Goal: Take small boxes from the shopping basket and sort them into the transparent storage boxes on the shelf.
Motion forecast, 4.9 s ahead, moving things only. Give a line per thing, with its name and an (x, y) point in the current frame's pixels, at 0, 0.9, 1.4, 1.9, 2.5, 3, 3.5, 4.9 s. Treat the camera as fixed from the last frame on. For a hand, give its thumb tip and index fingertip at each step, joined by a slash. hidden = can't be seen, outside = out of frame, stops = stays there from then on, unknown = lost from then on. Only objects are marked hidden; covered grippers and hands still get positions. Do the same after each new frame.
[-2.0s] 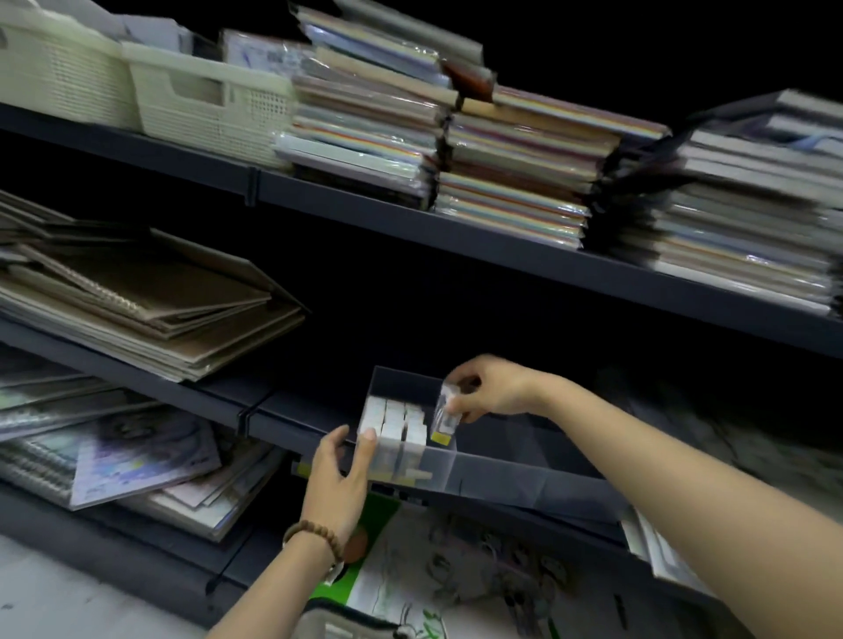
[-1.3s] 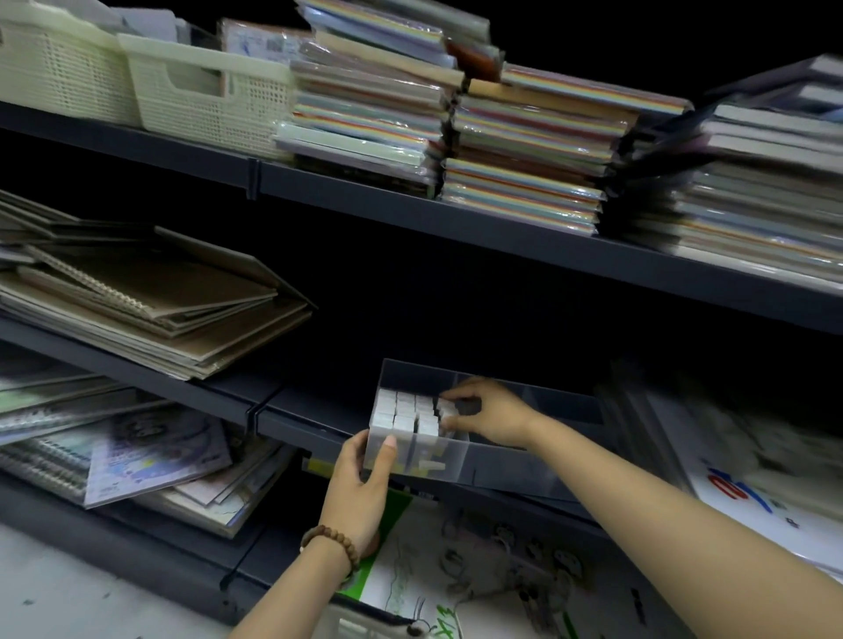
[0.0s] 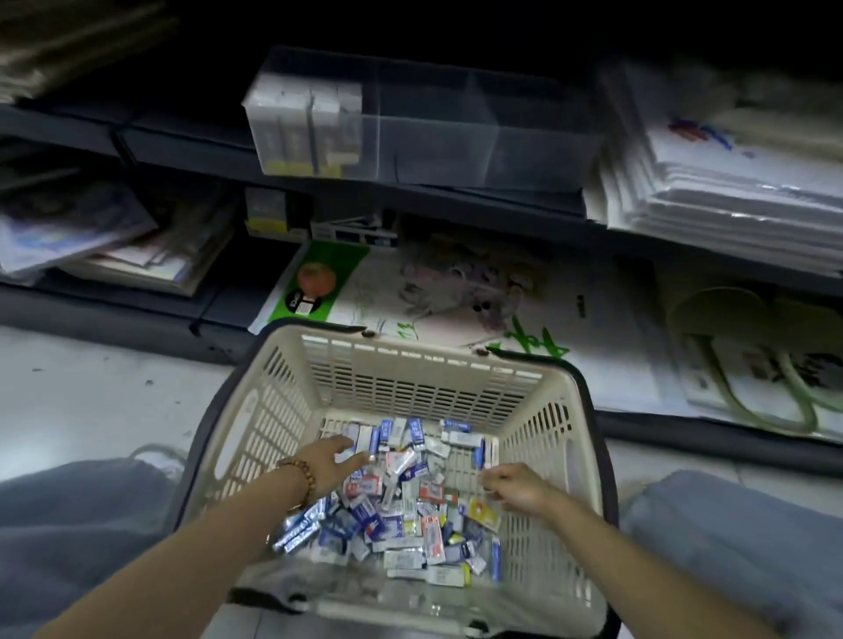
bunch of small white boxes with yellow ends: hidden hidden hidden (397, 467) (370, 476) (380, 481) (385, 476) (389, 477)
left hand: (369, 452)/(353, 439) (392, 499)/(388, 508) (383, 509)/(381, 505) (384, 457)/(392, 476) (371, 470)/(367, 472) (384, 478)/(377, 477) (389, 483)/(385, 463) (394, 475)/(385, 471)
right hand: (477, 477)/(475, 483) (437, 500)/(443, 512) (398, 519)/(416, 515) (402, 485)/(401, 470) (436, 551)/(439, 537) (448, 563)/(445, 544) (447, 496)/(444, 485) (435, 564)/(439, 562)

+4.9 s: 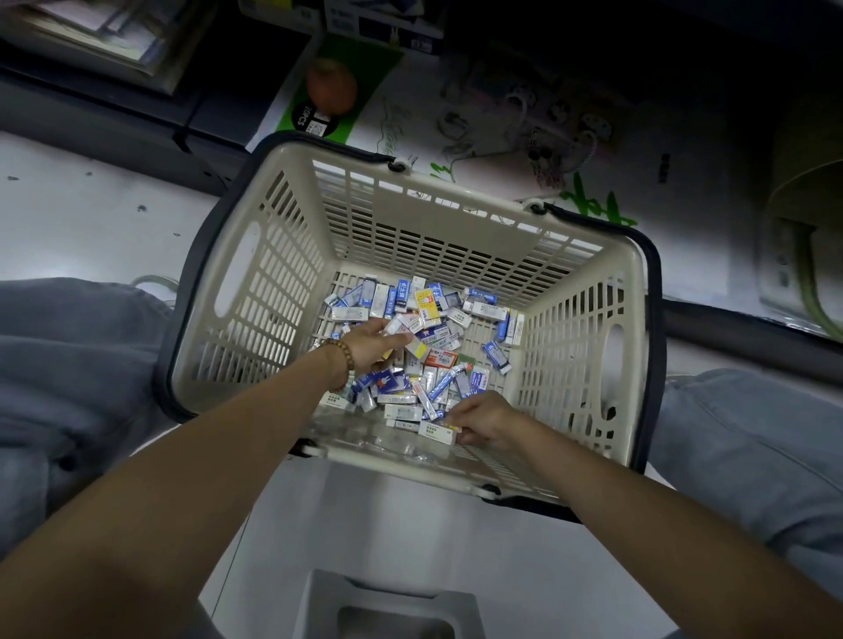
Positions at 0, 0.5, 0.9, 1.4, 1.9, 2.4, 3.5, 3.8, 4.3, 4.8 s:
bunch of small white boxes with yellow ends: (406, 337) (461, 101) outside outside outside outside outside outside outside hidden
left hand: (411, 337)/(401, 331) (492, 81)/(490, 94) outside outside unknown
right hand: (443, 421)/(446, 420) (583, 227)/(578, 200) outside outside outside outside outside outside (477, 331)/(475, 310) (426, 368)/(415, 364)

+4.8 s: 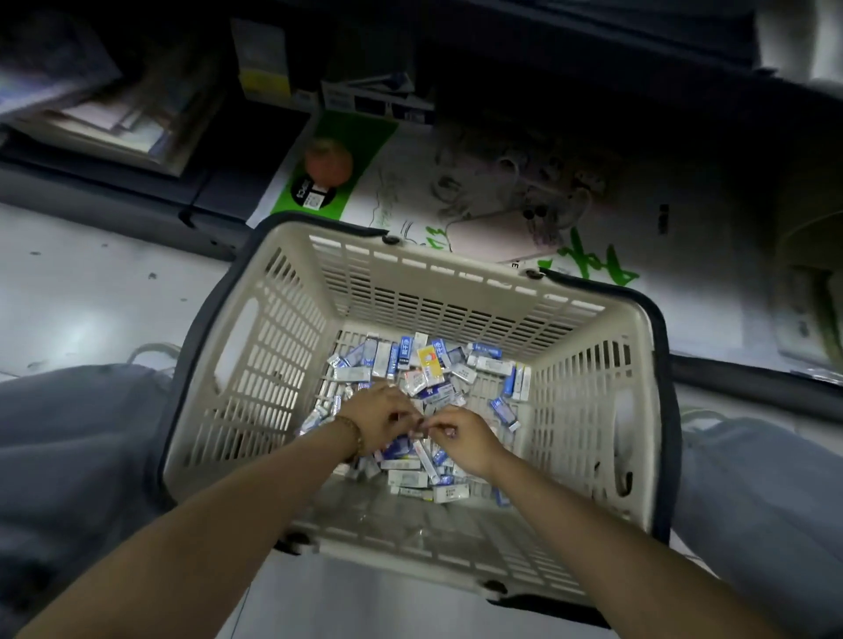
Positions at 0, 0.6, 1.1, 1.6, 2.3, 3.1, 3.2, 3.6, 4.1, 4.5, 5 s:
bunch of small white boxes with yellow ends: hidden hidden hidden hidden (411, 421) (361, 400) (363, 402) (362, 403) (350, 385) (375, 382) (281, 302)
left hand: (416, 413)/(422, 409) (378, 450)/(402, 426) (408, 429)/(394, 440) (384, 473)/(357, 476) (408, 408)/(404, 401) (367, 382)/(369, 382) (369, 382)/(371, 381) (369, 384)/(369, 383) (351, 364)/(360, 369) (359, 339)/(382, 367) (280, 276)/(298, 290)
right hand: (429, 432)/(417, 428) (424, 463)/(408, 448) (442, 478)/(449, 478) (406, 491)/(414, 492) (418, 418)/(407, 431) (402, 475)/(391, 447) (396, 481)/(391, 450) (393, 483)/(401, 464) (409, 448)/(408, 446) (410, 376)/(405, 364) (345, 428)/(355, 401)

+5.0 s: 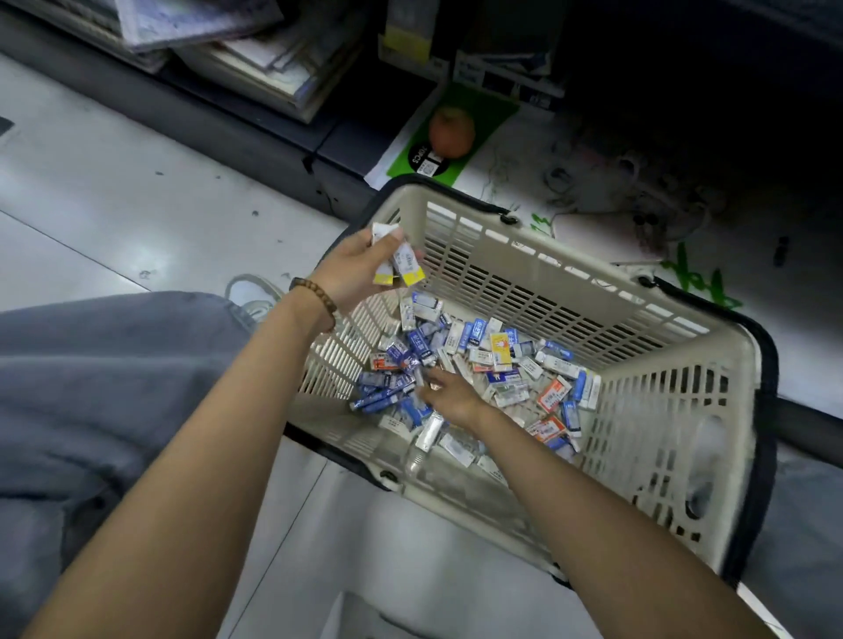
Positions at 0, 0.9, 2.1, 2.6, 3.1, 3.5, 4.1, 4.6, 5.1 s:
bunch of small white boxes with yellow ends: (395, 256) (396, 293) (547, 210) (684, 134) (753, 32) outside outside outside outside
left hand: (400, 231)/(412, 248) (406, 270)/(414, 283) (611, 112)/(610, 202) (805, 162)/outside outside outside outside outside outside
right hand: (412, 388)/(422, 367) (413, 397)/(424, 373) (711, 208)/(703, 188) outside outside outside outside outside outside

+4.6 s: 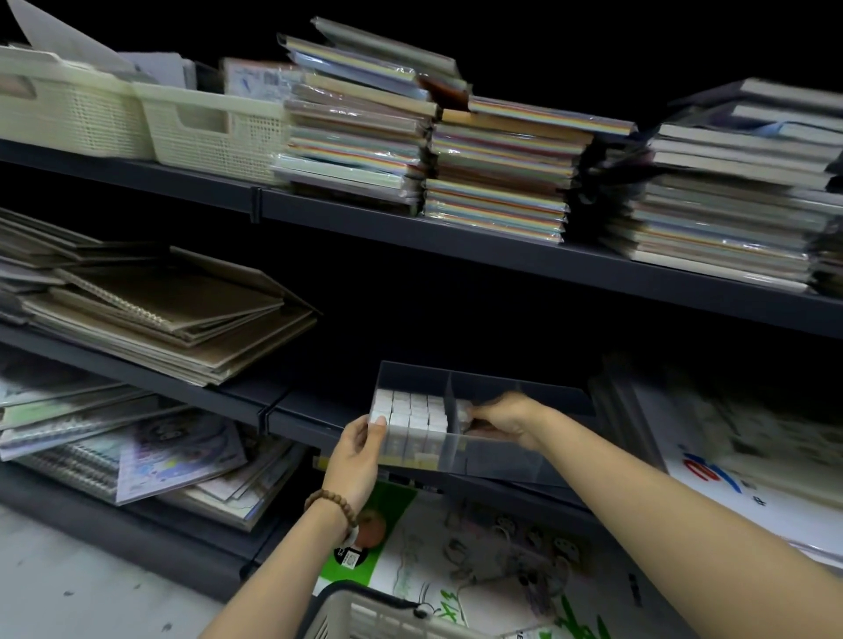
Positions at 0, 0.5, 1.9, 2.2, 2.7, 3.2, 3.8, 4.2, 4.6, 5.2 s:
left hand: (383, 417)/(371, 411) (437, 437)/(412, 389) outside outside outside outside outside outside outside outside
right hand: (461, 412)/(476, 413) (519, 414)/(524, 405) outside outside outside outside outside outside outside outside

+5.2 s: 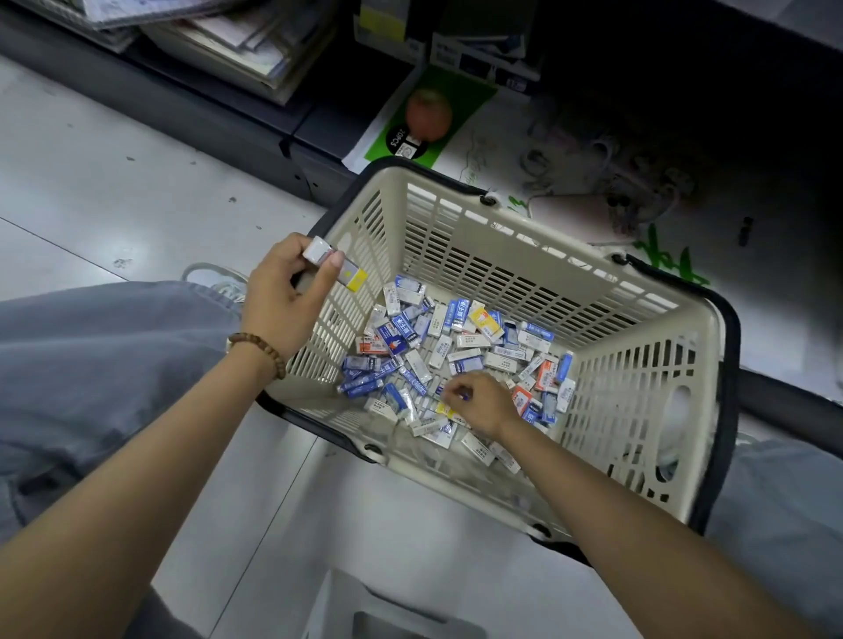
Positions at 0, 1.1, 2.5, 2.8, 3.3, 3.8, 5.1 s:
bunch of small white boxes with yellow ends: (335, 264) (338, 257) (401, 303) (397, 302) (403, 310) (458, 316) (391, 321)
left hand: (338, 249)/(330, 266) (342, 243)/(337, 259) (406, 288)/(398, 302) (403, 284)/(391, 297) (406, 296)/(397, 296) (459, 290)/(474, 316) (413, 330)/(405, 321)
right hand: (440, 392)/(443, 386) (384, 399)/(356, 382) (441, 369)/(449, 340) (492, 323)/(495, 311) (476, 346)/(483, 343) (522, 304)/(519, 297) (534, 377)/(527, 361)

